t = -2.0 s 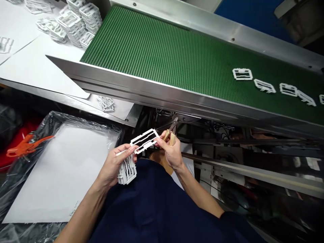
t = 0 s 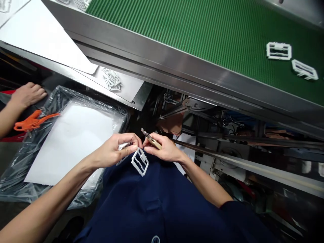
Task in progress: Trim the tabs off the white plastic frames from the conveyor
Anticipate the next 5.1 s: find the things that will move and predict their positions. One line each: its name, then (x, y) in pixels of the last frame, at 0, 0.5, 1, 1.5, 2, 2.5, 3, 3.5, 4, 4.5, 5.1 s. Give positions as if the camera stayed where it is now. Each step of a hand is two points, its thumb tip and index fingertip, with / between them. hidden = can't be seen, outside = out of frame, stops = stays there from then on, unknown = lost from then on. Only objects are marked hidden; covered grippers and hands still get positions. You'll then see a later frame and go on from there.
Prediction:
cutting pliers with tan handles: (151, 140) (159, 150) (160, 151) (161, 139) (166, 139) (162, 141) (162, 143) (163, 138) (163, 131) (166, 127) (165, 127)
stack of white plastic frames: (123, 151) (127, 148) (131, 150) (126, 154) (130, 154) (130, 157) (130, 160) (130, 158) (138, 149) (136, 150) (135, 148)
white plastic frame: (140, 161) (141, 164) (144, 166) (141, 163) (149, 150) (139, 154) (139, 158) (140, 156) (155, 141) (161, 139) (158, 140)
left hand: (140, 147)/(138, 151) (141, 146)/(139, 151) (145, 150)/(142, 153) (144, 143)/(140, 148) (143, 139)/(150, 134) (133, 141)/(147, 138) (136, 146)/(149, 144) (135, 145)/(147, 141) (153, 130)/(152, 128) (147, 131)/(153, 129) (140, 125)/(148, 129)
right hand: (146, 150)/(147, 146) (168, 154)/(162, 146) (169, 154)/(169, 150) (159, 150)/(163, 148) (153, 148)/(159, 145) (163, 146)/(163, 140) (168, 146)/(165, 141) (162, 144)/(166, 144) (155, 141)/(155, 139) (164, 132)/(158, 138) (161, 134)/(154, 134)

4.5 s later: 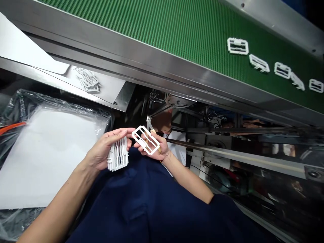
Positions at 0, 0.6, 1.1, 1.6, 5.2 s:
cutting pliers with tan handles: (150, 126) (139, 128) (120, 134) (96, 152) hidden
stack of white plastic frames: (117, 155) (118, 152) (119, 153) (109, 162) (220, 143)
white plastic frame: (146, 140) (141, 141) (123, 149) (109, 160) (239, 145)
left hand: (129, 133)/(136, 130) (121, 128)/(130, 130) (120, 132)/(126, 131) (107, 140)/(109, 141) (245, 138)/(230, 133)
right hand: (149, 132)/(143, 139) (143, 134)/(137, 136) (125, 142)/(128, 149) (116, 149)/(122, 145) unknown

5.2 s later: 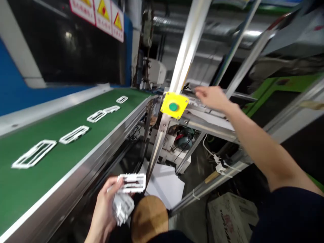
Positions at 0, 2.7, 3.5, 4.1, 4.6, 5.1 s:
white plastic frame: (34, 154) (34, 154) (47, 156) outside outside outside
left hand: (124, 184)/(122, 184) outside unknown

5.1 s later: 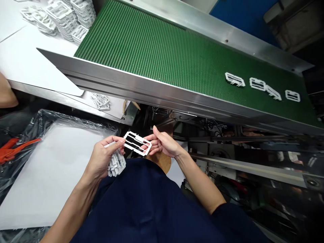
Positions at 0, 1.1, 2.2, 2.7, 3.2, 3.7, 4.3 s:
stack of white plastic frames: (116, 163) (117, 164) (111, 180) (109, 182) (108, 185) (114, 181) (113, 179)
white plastic frame: (137, 144) (137, 145) (134, 149) (133, 149) (133, 150) (134, 146) (135, 146)
left hand: (126, 141)/(123, 142) (127, 141)/(124, 142) (118, 151)/(117, 153) (116, 152)/(115, 155) (115, 154)/(114, 157) (125, 154)/(123, 152) (126, 152)/(123, 154)
right hand: (154, 126)/(141, 141) (153, 128)/(141, 142) (153, 153)/(145, 147) (152, 152)/(143, 146) (151, 151)/(143, 148) (151, 149)/(144, 145) (150, 150)/(144, 145)

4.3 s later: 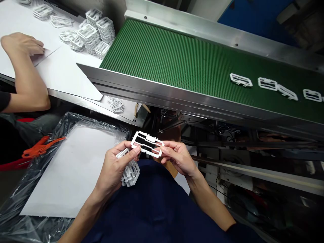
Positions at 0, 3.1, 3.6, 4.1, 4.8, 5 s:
stack of white plastic frames: (130, 171) hidden (153, 165) (136, 167) stops
white plastic frame: (148, 144) hidden (173, 150) (160, 157) (158, 154) (158, 155)
right hand: (162, 148)/(156, 143) outside (177, 144)/(173, 143) (164, 144)/(156, 152) (165, 141)/(155, 148) (165, 141)/(155, 149)

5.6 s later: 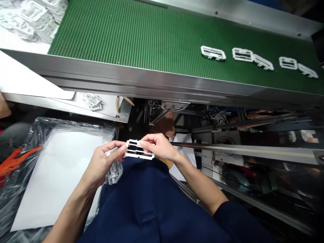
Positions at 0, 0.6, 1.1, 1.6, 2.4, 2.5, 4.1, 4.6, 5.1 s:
cutting pliers with tan handles: (124, 101) (124, 101) (124, 101) (119, 101) (130, 118) (134, 130) (134, 154) (143, 148) (142, 147)
stack of white plastic frames: (114, 170) (109, 166) (106, 167) (90, 172) (92, 171) (94, 171) (105, 177) (112, 170) (112, 173)
white plastic frame: (140, 150) (138, 150) (127, 171) (108, 177) (112, 179) (112, 179) (123, 171) (131, 161) (118, 162)
left hand: (127, 147)/(127, 147) (126, 147)/(124, 151) (121, 161)/(124, 166) (105, 165)/(108, 170) (108, 167)/(111, 170) (109, 166)/(112, 169) (120, 156)/(121, 159) (121, 149)/(129, 147) (110, 149)/(126, 147)
right hand: (139, 143)/(139, 147) (139, 143)/(140, 148) (128, 158)/(127, 159) (112, 110)/(123, 97) (136, 126)/(128, 122) (141, 134)/(130, 131) (124, 175)/(129, 163) (130, 163)/(138, 154) (132, 157)/(136, 149)

